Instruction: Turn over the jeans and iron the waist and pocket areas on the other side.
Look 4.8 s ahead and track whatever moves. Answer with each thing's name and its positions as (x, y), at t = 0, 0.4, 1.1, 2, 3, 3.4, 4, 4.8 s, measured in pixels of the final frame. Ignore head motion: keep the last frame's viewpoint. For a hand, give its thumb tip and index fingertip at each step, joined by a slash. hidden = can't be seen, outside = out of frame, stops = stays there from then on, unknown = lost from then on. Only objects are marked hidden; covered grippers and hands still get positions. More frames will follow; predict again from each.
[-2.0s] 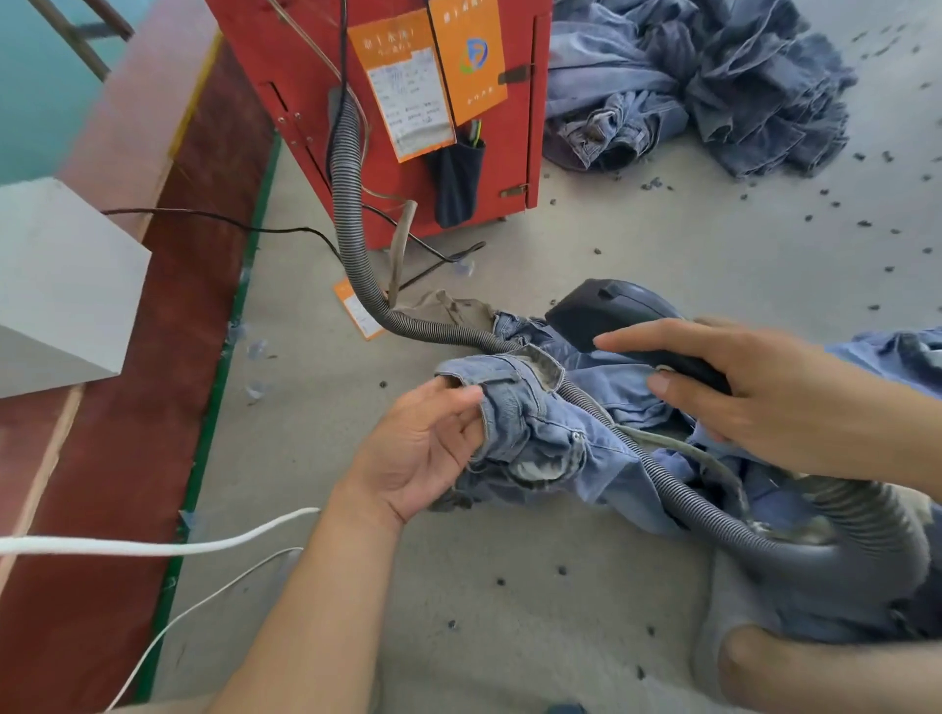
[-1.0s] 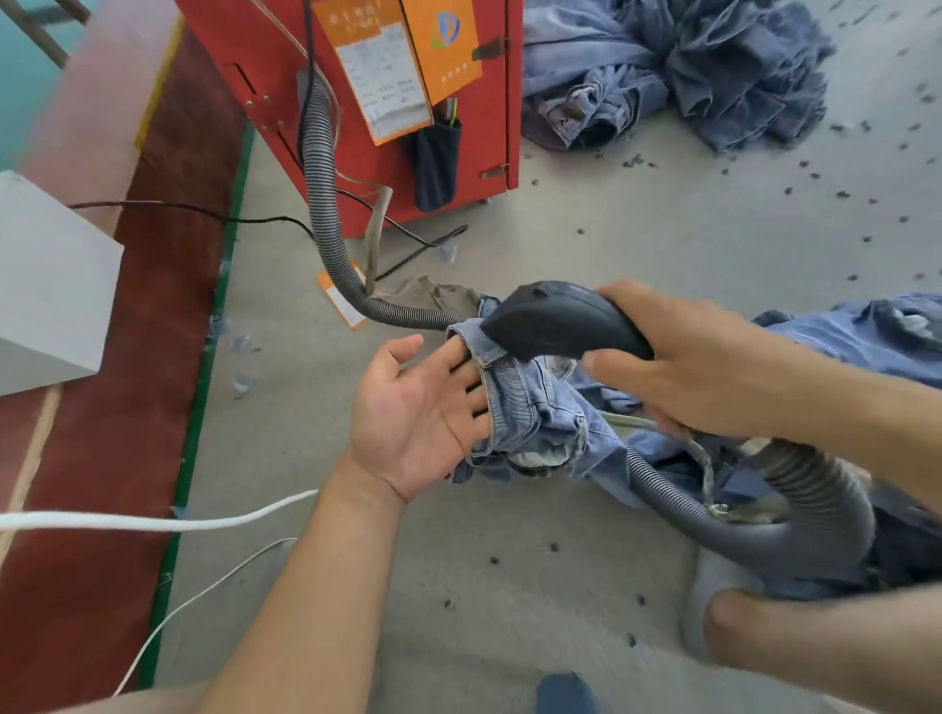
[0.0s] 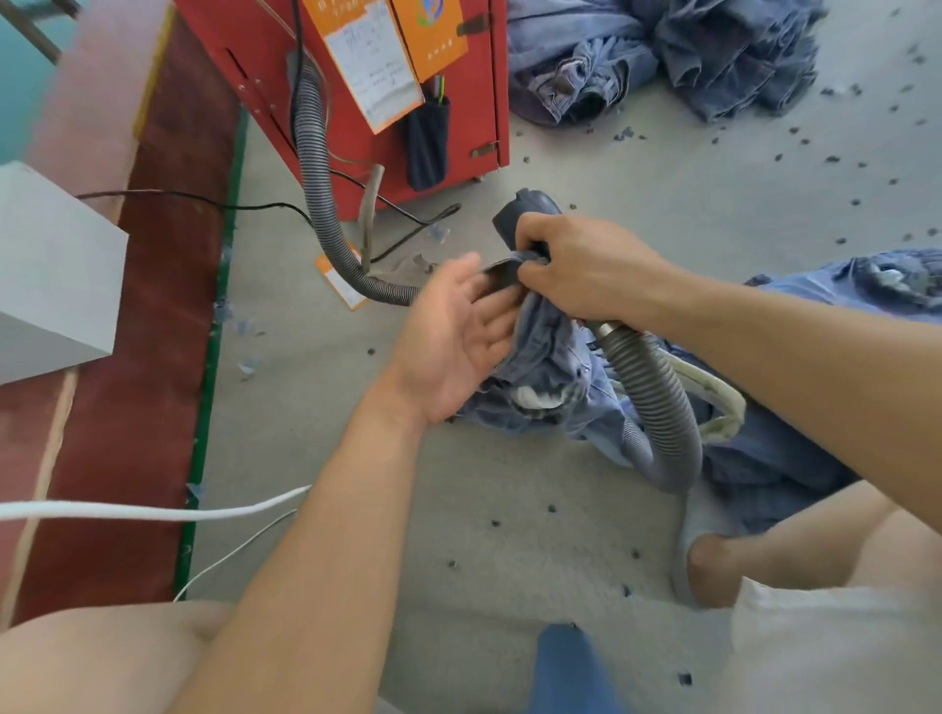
black handheld nozzle tool with gray hose: (533, 221) (591, 256) (508, 348) (543, 340) (517, 288) (523, 313) (535, 346) (605, 293)
blue jeans with camouflage pocket flaps: (548, 368) (547, 351) (509, 405) (494, 404) (509, 398) (519, 412) (527, 423) (488, 401)
left hand: (496, 263)/(536, 281) (495, 396)/(516, 358) (393, 315)/(469, 306) (415, 315)/(452, 304) (452, 311)/(494, 304) (461, 310)/(505, 300) (473, 320)/(522, 316) (371, 373)/(432, 365)
right hand: (527, 262)/(532, 264) (553, 232)/(552, 238) (507, 426)/(506, 408) (569, 365)/(542, 330) (549, 319)/(512, 278) (557, 338)/(507, 293) (580, 360)/(519, 326) (625, 312)/(599, 285)

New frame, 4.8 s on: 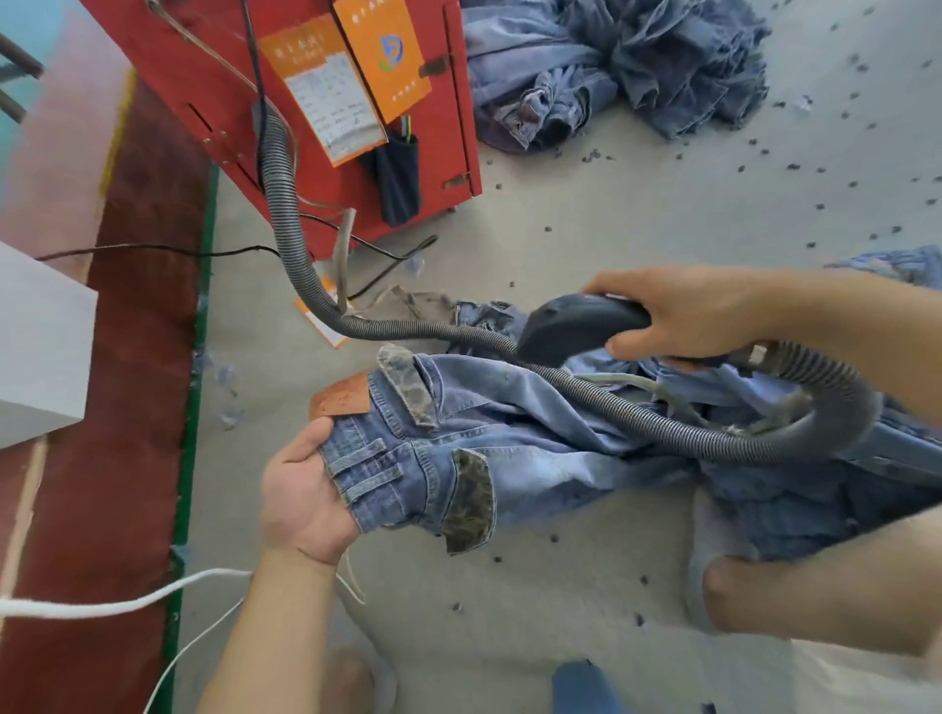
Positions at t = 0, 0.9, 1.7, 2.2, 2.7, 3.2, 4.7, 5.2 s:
black handheld nozzle tool with gray hose: (586, 324) (505, 383) (528, 390) (502, 385) (570, 384) (570, 267) (552, 373) (546, 434)
blue jeans with camouflage pocket flaps: (478, 442) (466, 459) (470, 455) (465, 451) (492, 480) (468, 480) (493, 522) (493, 499)
left hand: (354, 423)/(417, 408) (355, 440)/(413, 426) (356, 429)/(402, 402) (357, 433)/(402, 413) (351, 449)/(401, 459) (352, 464)/(398, 453) (410, 459)/(402, 447) (464, 515)/(463, 526)
right hand: (608, 342)/(579, 316) (531, 399)/(520, 386) (561, 405)/(548, 398) (536, 402)/(517, 385) (604, 399)/(587, 391) (599, 299)/(578, 281) (581, 393)/(543, 368) (568, 450)/(544, 421)

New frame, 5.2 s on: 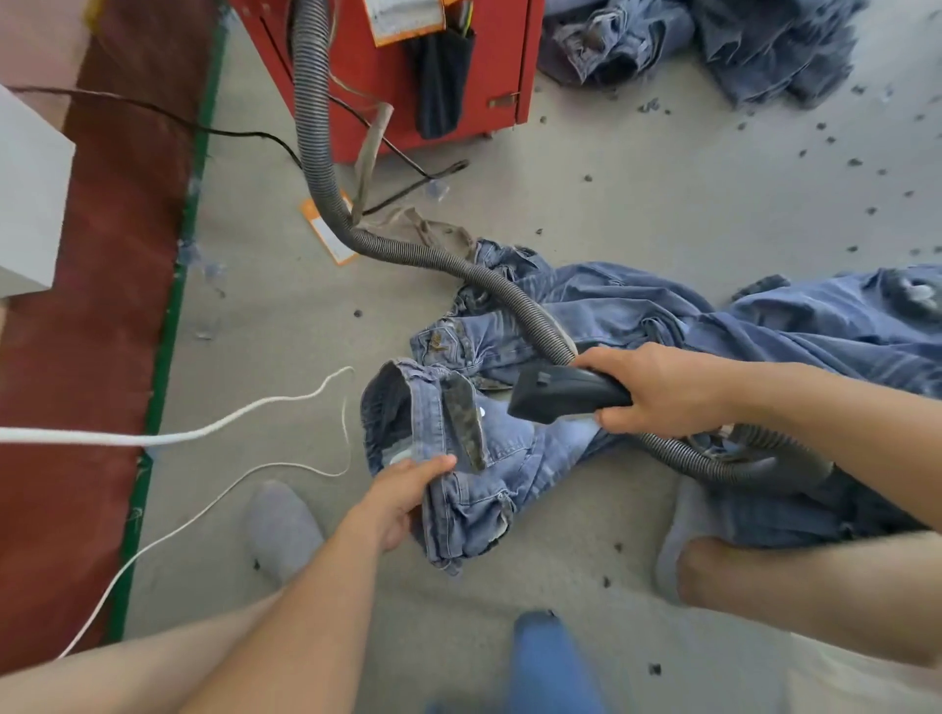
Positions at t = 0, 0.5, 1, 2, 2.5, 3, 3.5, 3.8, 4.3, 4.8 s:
black handheld nozzle tool with gray hose: (571, 392) (579, 406) (599, 352) (623, 354) (591, 408) (657, 152) outside outside outside (568, 228)
blue jeans with camouflage pocket flaps: (493, 449) (485, 454) (484, 432) (554, 400) (524, 414) (529, 475) (542, 383) (601, 444) (723, 433) (846, 423)
left hand: (462, 460)/(457, 470) (427, 400)/(447, 420) (454, 438)/(476, 435) (545, 463)/(575, 452) (531, 478)/(545, 461) (467, 533)/(461, 527) (470, 439)/(391, 368) (446, 401)/(455, 406) unknown
right hand: (593, 412)/(570, 378) (594, 425)/(598, 401) (610, 374)/(639, 360) (588, 444)/(595, 405) (612, 435)/(596, 398) (648, 198)/(673, 182) outside (644, 1)/outside (474, 21)/outside (592, 245)/(579, 210)

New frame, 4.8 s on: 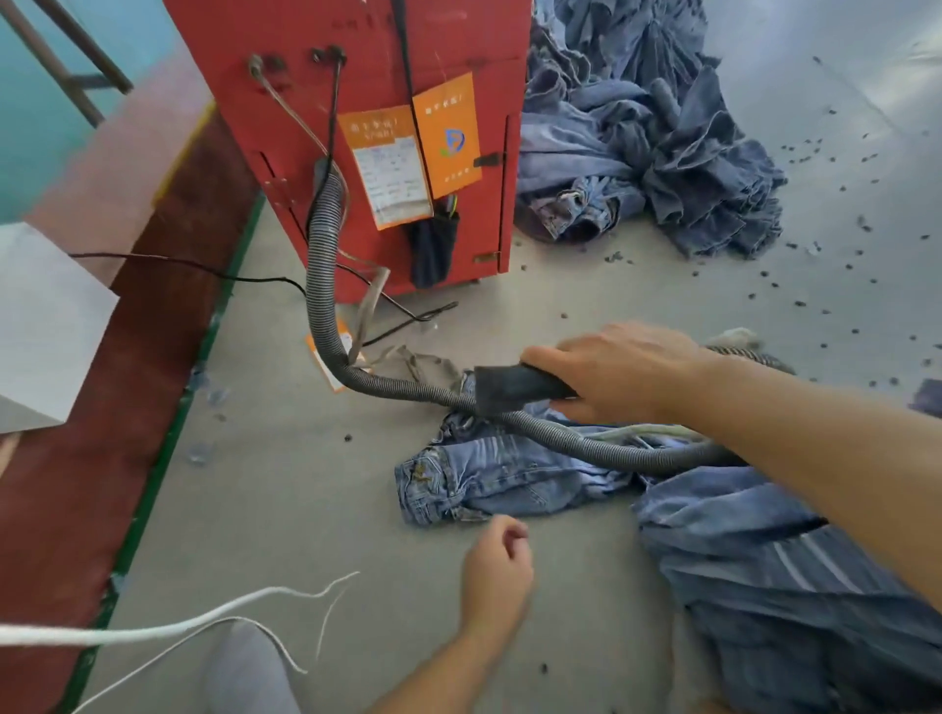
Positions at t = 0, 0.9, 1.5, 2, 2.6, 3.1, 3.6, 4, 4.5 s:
black handheld nozzle tool with gray hose: (523, 386) (552, 281) (534, 327) (528, 367) (469, 437) (484, 381) (509, 385) (536, 436) (529, 442)
blue jeans with camouflage pocket flaps: (515, 471) (491, 555) (455, 521) (454, 543) (453, 511) (453, 483) (448, 489) (433, 506) (427, 512)
left hand: (515, 542)/(527, 534) (369, 507)/(346, 506) (368, 460)/(391, 459) (415, 465)/(439, 483) (338, 381)/(441, 404) (356, 368)/(462, 387) (370, 368)/(441, 398) (380, 450)/(402, 440) (409, 472)/(427, 446)
right hand: (544, 401)/(531, 371) (563, 329)/(569, 274) (544, 370)/(532, 298) (536, 401)/(539, 365) (478, 478)/(487, 440) (488, 422)/(508, 396) (515, 423)/(533, 397) (543, 473)/(545, 437) (537, 468)/(546, 448)

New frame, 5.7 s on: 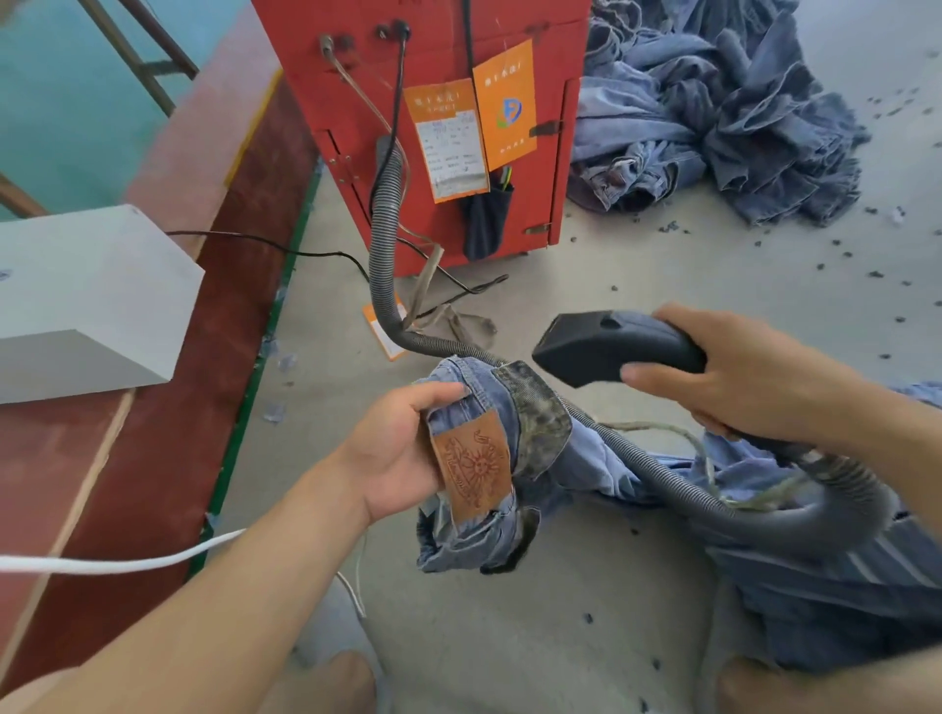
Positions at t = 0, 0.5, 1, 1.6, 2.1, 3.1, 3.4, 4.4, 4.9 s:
black handheld nozzle tool with gray hose: (621, 346) (625, 310) (539, 358) (639, 334) (574, 330) (571, 304) (605, 328) (624, 401) (629, 388)
blue jeans with camouflage pocket flaps: (515, 456) (510, 451) (511, 455) (510, 452) (519, 463) (527, 458) (517, 447) (525, 480) (530, 467)
left hand: (466, 392)/(503, 392) (470, 426)/(502, 396) (471, 447)/(501, 388) (457, 431)/(491, 393) (527, 445)/(527, 412) (550, 398)/(557, 389) (463, 381)/(498, 390) (521, 431)/(517, 414) (539, 426)/(513, 410)
right hand: (626, 368)/(639, 361) (618, 359)/(589, 328) (549, 385)/(547, 357) (613, 384)/(602, 383) (536, 371)/(553, 390) (521, 411)/(533, 359) (606, 365)/(623, 256) (640, 444)/(643, 407) (645, 426)/(650, 396)

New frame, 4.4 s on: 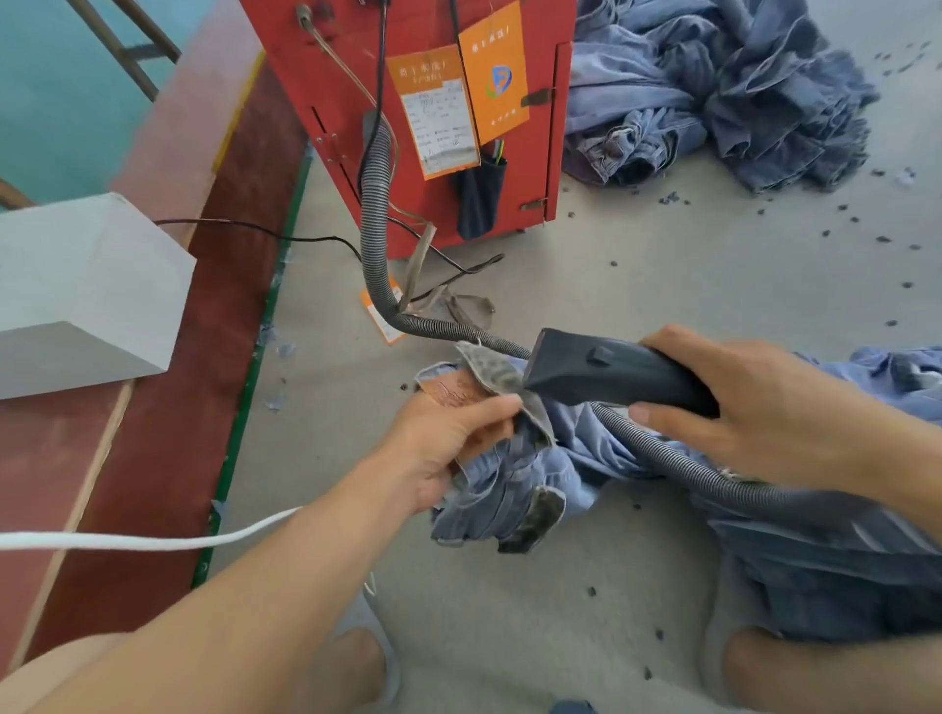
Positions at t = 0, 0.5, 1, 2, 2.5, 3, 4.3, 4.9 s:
black handheld nozzle tool with gray hose: (618, 372) (624, 360) (635, 386) (624, 369) (653, 333) (631, 323) (656, 323) (641, 359)
blue jeans with camouflage pocket flaps: (523, 456) (527, 444) (521, 423) (522, 426) (538, 435) (554, 436) (554, 428) (546, 434)
left hand: (517, 408)/(514, 391) (536, 402)/(509, 388) (492, 390)/(503, 371) (512, 399)/(533, 377) (528, 417)/(544, 385) (533, 427)/(550, 390) (523, 441)/(546, 396) (510, 452)/(549, 415)
right hand: (635, 416)/(638, 377) (641, 397)/(646, 368) (652, 422)/(643, 386) (636, 408)/(635, 381) (661, 368)/(676, 351) (640, 358)/(660, 343) (655, 346)/(671, 350) (647, 377)/(646, 374)

